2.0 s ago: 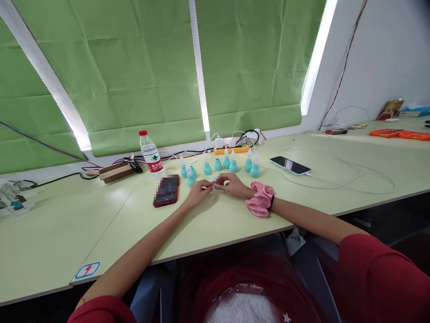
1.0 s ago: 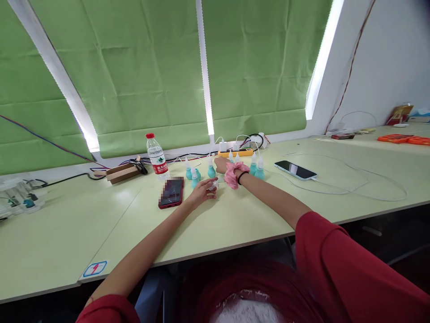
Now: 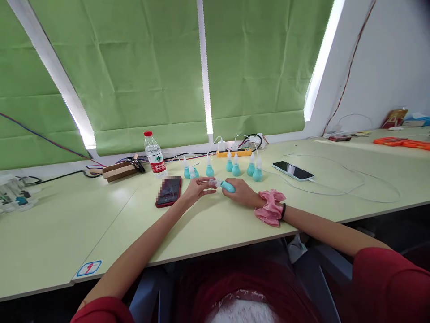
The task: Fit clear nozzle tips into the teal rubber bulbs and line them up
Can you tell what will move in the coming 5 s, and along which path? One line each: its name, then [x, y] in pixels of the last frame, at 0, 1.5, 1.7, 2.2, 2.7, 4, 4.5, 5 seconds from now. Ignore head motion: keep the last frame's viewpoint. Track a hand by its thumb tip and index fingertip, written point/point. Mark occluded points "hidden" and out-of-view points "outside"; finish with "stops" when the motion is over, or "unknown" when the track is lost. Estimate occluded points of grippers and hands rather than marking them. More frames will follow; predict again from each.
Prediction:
teal rubber bulb: [228, 188] [237, 179] [234, 179] [232, 188] [232, 189] [237, 192] [225, 168] [223, 175]
left hand: [213, 184]/[215, 180] [217, 184]/[218, 174] [213, 191]/[216, 185] [218, 190]/[220, 184] [216, 185]/[217, 188] [218, 183]/[222, 183] [220, 184]/[221, 174] [219, 194]/[223, 189]
right hand: [224, 190]/[226, 191] [229, 173]/[232, 180] [227, 182]/[228, 181] [227, 193]/[224, 188] [226, 193]/[224, 188] [226, 189]/[228, 194] [219, 163]/[222, 163] [222, 174]/[226, 171]

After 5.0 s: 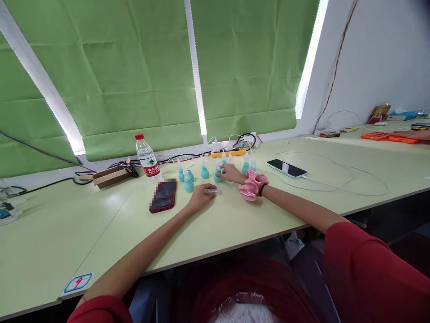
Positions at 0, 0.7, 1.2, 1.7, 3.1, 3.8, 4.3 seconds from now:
right hand: [217, 175]/[221, 172] [219, 192]/[218, 192] [222, 194]/[218, 192] [222, 197]/[217, 194] [221, 196]/[217, 196] [222, 195]/[217, 195] [225, 194]/[216, 193]

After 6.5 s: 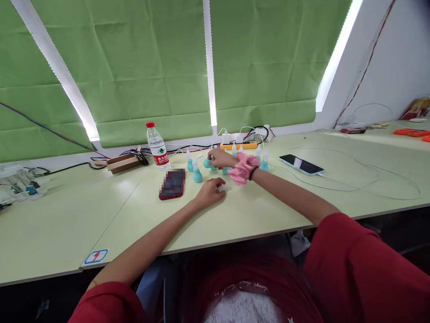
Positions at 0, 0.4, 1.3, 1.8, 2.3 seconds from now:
teal rubber bulb: [208, 163] [238, 183] [231, 181] stops
clear nozzle tip: [223, 188] [222, 189] [218, 176] [219, 180] [222, 181]
left hand: [223, 192]/[226, 186] [224, 191]/[225, 185] [223, 180]/[219, 175] [222, 184]/[220, 177] [224, 185]/[223, 177]
right hand: [216, 163]/[215, 163] [239, 186]/[238, 181] [228, 187]/[227, 184] [231, 186]/[229, 185] [232, 185]/[230, 182]

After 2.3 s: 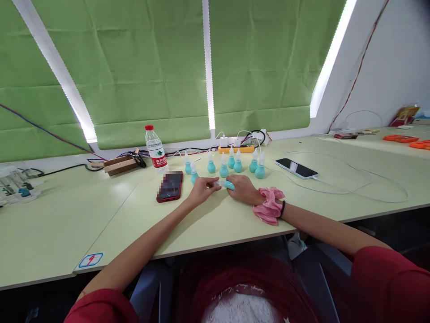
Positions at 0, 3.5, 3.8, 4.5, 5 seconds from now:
teal rubber bulb: [230, 185] [231, 190] [231, 190] [221, 188] [229, 184]
smartphone in light blue case: [296, 168] [284, 187] [293, 178] [297, 177] [297, 177]
left hand: [221, 187]/[220, 179] [223, 190]/[224, 185] [223, 189]/[224, 184] [218, 178]/[218, 174] [216, 189]/[215, 191]
right hand: [229, 187]/[228, 184] [290, 194]/[280, 179] [296, 178]/[286, 169] [217, 191]/[214, 185] [224, 186]/[221, 183]

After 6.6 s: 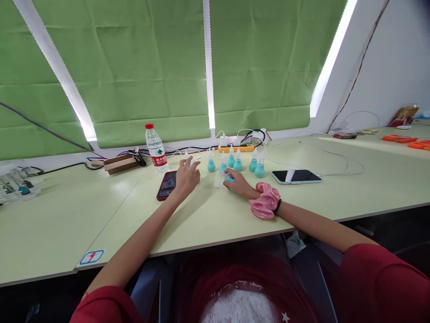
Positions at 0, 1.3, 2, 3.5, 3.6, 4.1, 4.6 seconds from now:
teal rubber bulb: [229, 179] [229, 181] [228, 184] [236, 189] [234, 188] [236, 188] [199, 161]
clear nozzle tip: [218, 185] [217, 175] [217, 179] [219, 179] [219, 178] [222, 173] hidden
left hand: [197, 169]/[202, 163] [214, 173]/[213, 174] [215, 175]/[215, 176] [217, 174]/[219, 178] [219, 174]/[220, 177] [227, 176]/[228, 179] [204, 151]/[198, 154]
right hand: [225, 183]/[223, 177] [221, 181]/[221, 181] [220, 184]/[220, 184] [222, 180]/[222, 187] [223, 177]/[221, 186] [226, 171]/[224, 184] [235, 162]/[236, 164]

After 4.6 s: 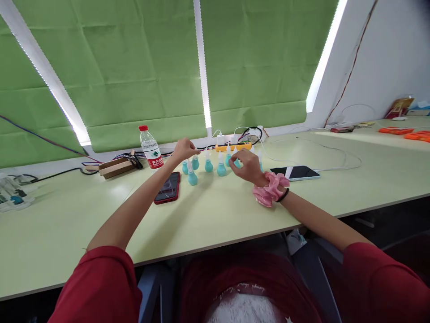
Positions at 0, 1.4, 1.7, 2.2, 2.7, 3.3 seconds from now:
teal rubber bulb: [196, 162] [200, 170] stops
teal rubber bulb: hidden [255, 172] [253, 178] [204, 192] [207, 195] [204, 192]
clear nozzle tip: hidden hidden hidden [215, 176] [222, 182] [220, 186]
left hand: [200, 152]/[194, 155] [218, 190]/[218, 189] [222, 191]/[222, 186] [214, 187]/[216, 185] [221, 189]/[221, 193] [210, 178]/[213, 182]
right hand: [232, 162]/[232, 164] [247, 159]/[249, 159] [239, 160]/[243, 166] [217, 166]/[218, 171] [214, 172]/[225, 181] [216, 176]/[221, 179]

